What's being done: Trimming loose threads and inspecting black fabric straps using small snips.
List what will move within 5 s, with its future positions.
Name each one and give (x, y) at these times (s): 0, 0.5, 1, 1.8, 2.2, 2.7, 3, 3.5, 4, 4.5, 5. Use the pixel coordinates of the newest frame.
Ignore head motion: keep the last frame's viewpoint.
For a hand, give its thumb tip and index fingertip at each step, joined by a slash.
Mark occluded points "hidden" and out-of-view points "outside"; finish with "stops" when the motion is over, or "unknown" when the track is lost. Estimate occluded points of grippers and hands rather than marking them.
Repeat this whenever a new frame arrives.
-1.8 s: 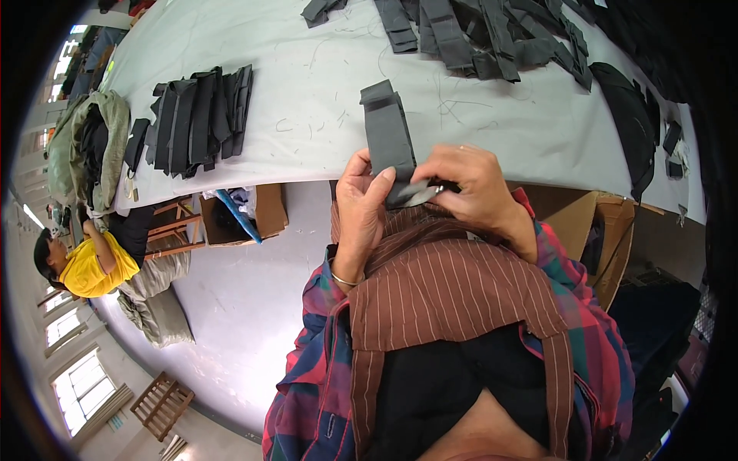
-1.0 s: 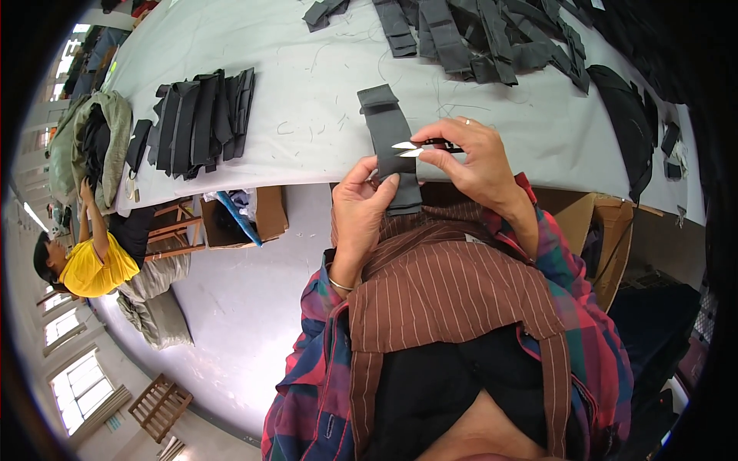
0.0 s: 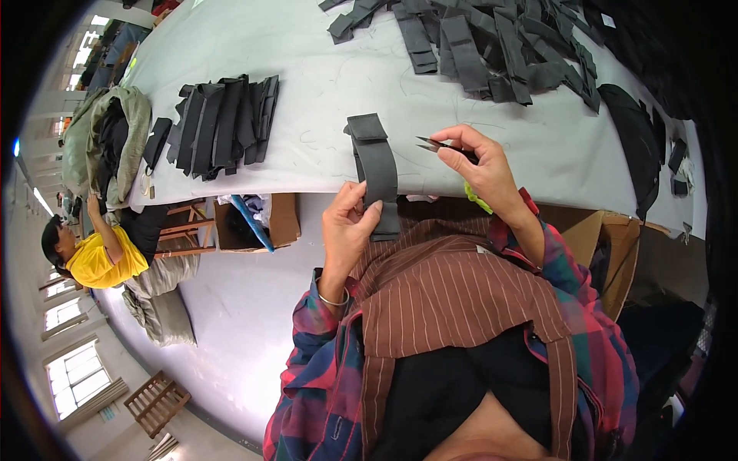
small thread snips with green ribbon: (445, 148) (429, 134) (440, 136) (438, 161) (430, 142) (444, 144) (428, 166) (444, 151) (437, 167) (468, 158) (449, 168)
black fabric strap: (377, 173) (393, 164) (399, 157) (401, 171) (399, 174) (396, 167) (384, 158) (405, 153) (412, 149) (415, 153) (418, 154)
left hand: (380, 205)/(375, 178) (393, 211)/(393, 180) (399, 208)/(400, 171) (420, 183)/(387, 143) (422, 190)/(389, 145) (417, 179)/(394, 157) (401, 156)/(393, 158) (407, 148)/(408, 146) (416, 146)/(414, 149) stops
right hand: (439, 154)/(435, 143) (412, 158)/(415, 123) (428, 143)/(428, 132) (422, 166)/(424, 153) (427, 152)/(427, 136) (430, 164)/(431, 136) (415, 187)/(415, 157) (435, 163)/(436, 143) (440, 172)/(436, 161) (462, 166)/(464, 154) (453, 169)/(454, 165)

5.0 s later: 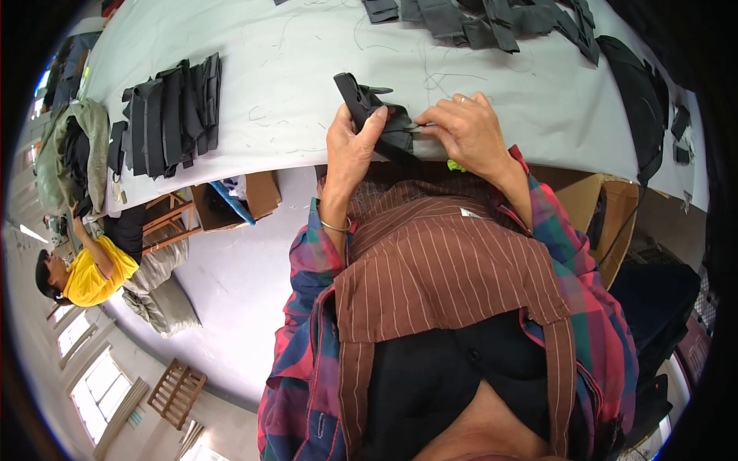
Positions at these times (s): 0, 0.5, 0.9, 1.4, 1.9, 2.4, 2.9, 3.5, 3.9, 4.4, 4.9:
small thread snips with green ribbon: (422, 127) (417, 129) (408, 126) (406, 133) (467, 80) (459, 92) (385, 180) (491, 111) (510, 40) (537, 52) (482, 92)
black fabric strap: (378, 121) (378, 122) (375, 120) (374, 120) (319, 169) (137, 125) stops
black fabric strap: hidden hidden hidden hidden hidden hidden outside outside outside (512, 6) (420, 56)
left hand: (384, 108)/(380, 109) (380, 109)/(382, 108) (379, 109)/(378, 110) (376, 112)/(375, 111) (323, 176)/(327, 179) (162, 104)/(146, 102) outside (411, 10)/(392, 1) outside (453, 14)/(444, 4) (397, 32)/(387, 23)
right hand: (427, 128)/(428, 123) (431, 128)/(427, 127) (416, 125)/(413, 122) (409, 130)/(404, 126) (459, 89)/(457, 69) (460, 95)/(459, 75) (395, 188)/(381, 181) (479, 113)/(472, 106) (489, 48)/(507, 16) (515, 50)/(502, 39) (458, 110)/(462, 67)

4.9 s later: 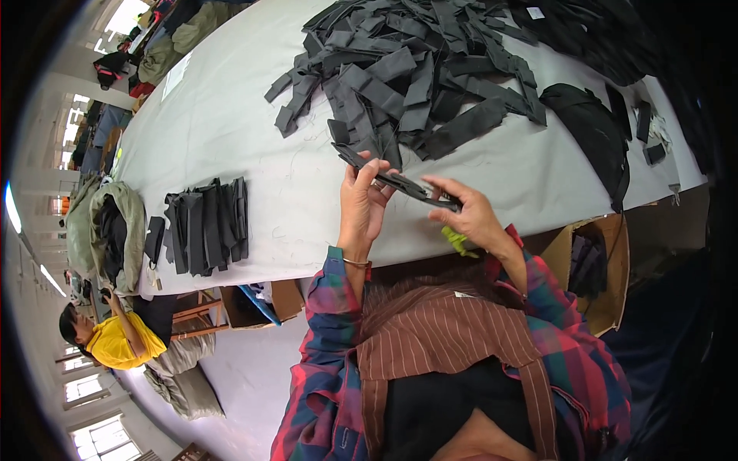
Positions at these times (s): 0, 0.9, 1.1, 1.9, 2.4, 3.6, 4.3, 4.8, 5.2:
small thread snips with green ribbon: (444, 196) (407, 149) (423, 158) (384, 219) (392, 216) (394, 213) (408, 204) (380, 241) (362, 238)
black fabric strap: (392, 179) (385, 206) (368, 218) (378, 273) (371, 281) (376, 273) (337, 216) (323, 242) (327, 244)
left hand: (373, 162)/(367, 152) (364, 183)/(374, 176) (351, 198)/(359, 190) (391, 269)/(374, 255) (366, 281)/(362, 248) (374, 270)/(361, 230) (360, 244)/(357, 223) (320, 236)/(331, 217) (318, 241)/(333, 218)
right hand: (426, 216)/(426, 179) (409, 154)/(408, 146) (406, 169)/(402, 155) (386, 245)/(366, 223) (385, 227)/(378, 209) (381, 230)/(381, 220) (394, 208)/(396, 221) (365, 254)/(367, 253) (364, 244)/(359, 230)

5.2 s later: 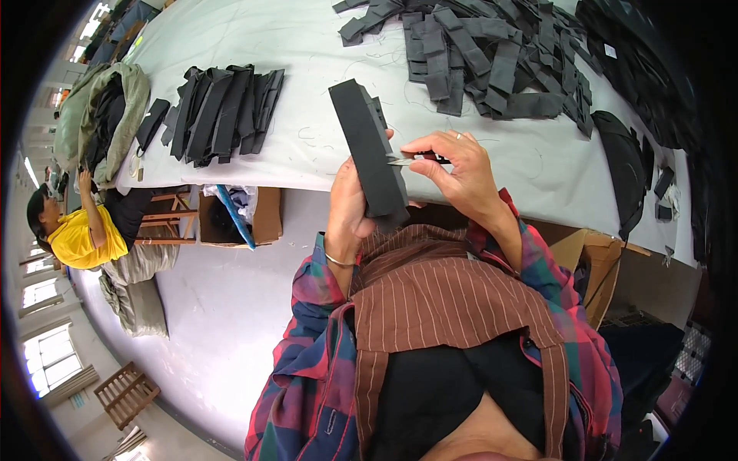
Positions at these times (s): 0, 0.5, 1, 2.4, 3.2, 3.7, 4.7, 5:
small thread snips with green ribbon: (415, 158) (440, 149) (429, 156) (451, 124) (452, 124) (456, 111) (430, 158) (422, 159)
black fabric strap: (370, 153) (377, 153) (389, 165) (411, 163) (403, 164) (408, 163) (394, 159) (395, 160)
left hand: (364, 146)/(382, 132) (371, 141)/(395, 131) (376, 147)/(409, 163) (402, 198)/(408, 192) (381, 185)/(390, 165) (387, 178)/(398, 157) (388, 177)/(383, 167) (389, 183)/(389, 172)
right hand: (416, 164)/(414, 149) (429, 153)/(428, 143) (418, 160)/(418, 153) (432, 126)/(435, 136) (427, 125)/(430, 133) (438, 117)/(433, 122) (428, 168)/(429, 151) (422, 165)/(427, 152)

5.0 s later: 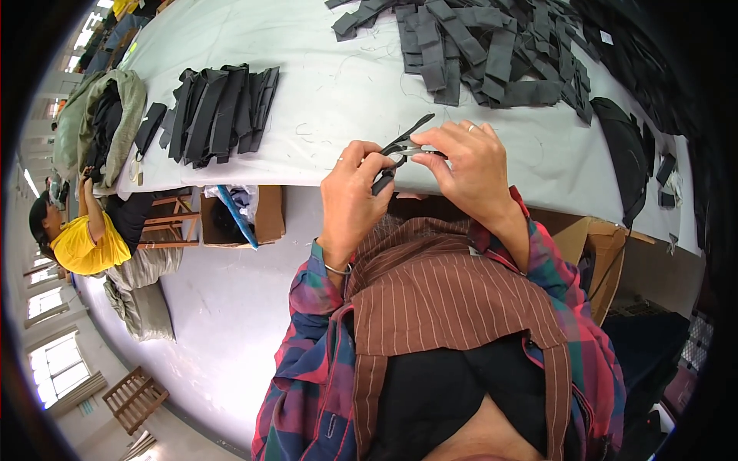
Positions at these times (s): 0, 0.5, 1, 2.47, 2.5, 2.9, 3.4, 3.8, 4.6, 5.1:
small thread snips with green ribbon: (420, 150) (430, 144) (425, 151) (395, 145) (405, 141) (407, 154) (401, 188) (416, 174) (413, 204) (410, 170)
black fabric strap: (392, 152) (383, 119) (399, 128) (400, 125) (385, 132) (356, 136) (380, 144) (373, 146) (368, 140) (360, 138)
left hand: (387, 176)/(387, 164) (369, 162)/(368, 152) (379, 170)/(369, 165) (377, 171)/(366, 173) (370, 168)/(359, 171) (355, 159)/(356, 154) (355, 156)/(381, 150) (374, 162)/(369, 160) (372, 159)/(365, 159) (364, 154)/(367, 160)
right hand: (419, 156)/(424, 143) (427, 152)/(430, 140) (422, 161)/(425, 145) (403, 144)/(405, 135) (406, 140)/(406, 131) (401, 166)/(396, 143) (399, 192)/(394, 181) (413, 182)/(410, 167) (415, 204)/(409, 194) (403, 186)/(405, 164)

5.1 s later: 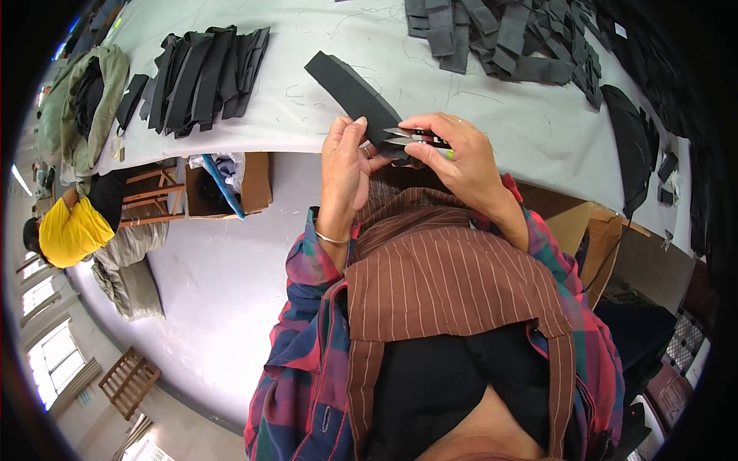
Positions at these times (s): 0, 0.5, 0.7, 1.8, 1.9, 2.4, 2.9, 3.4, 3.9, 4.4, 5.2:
small thread snips with green ribbon: (413, 137) (409, 141) (423, 134) (443, 119) (430, 139) (426, 146) (444, 136) (454, 95) (430, 107) (454, 88) (409, 93)
black fabric strap: (357, 101) (358, 102) (358, 109) (366, 111) (365, 112) (367, 110) (397, 129) (387, 167) (381, 170) (388, 172) (394, 176)
left hand: (361, 119)/(364, 125) (367, 117)/(366, 128) (362, 118)/(363, 128) (383, 131)/(373, 125) (380, 132)/(370, 126) (383, 131)/(375, 125) (374, 127)/(382, 136) (365, 106)/(393, 104) (352, 117)/(383, 113) (364, 124)/(382, 93) (379, 115)/(389, 118)
right hand: (404, 154)/(407, 131) (410, 147)/(414, 138) (418, 152)/(419, 130) (423, 131)/(424, 106) (429, 147)/(426, 129) (420, 154)/(423, 141) (422, 141)/(419, 127) (434, 94)/(434, 98) (426, 115)/(420, 97) (442, 95)/(441, 82) (390, 99)/(396, 97)

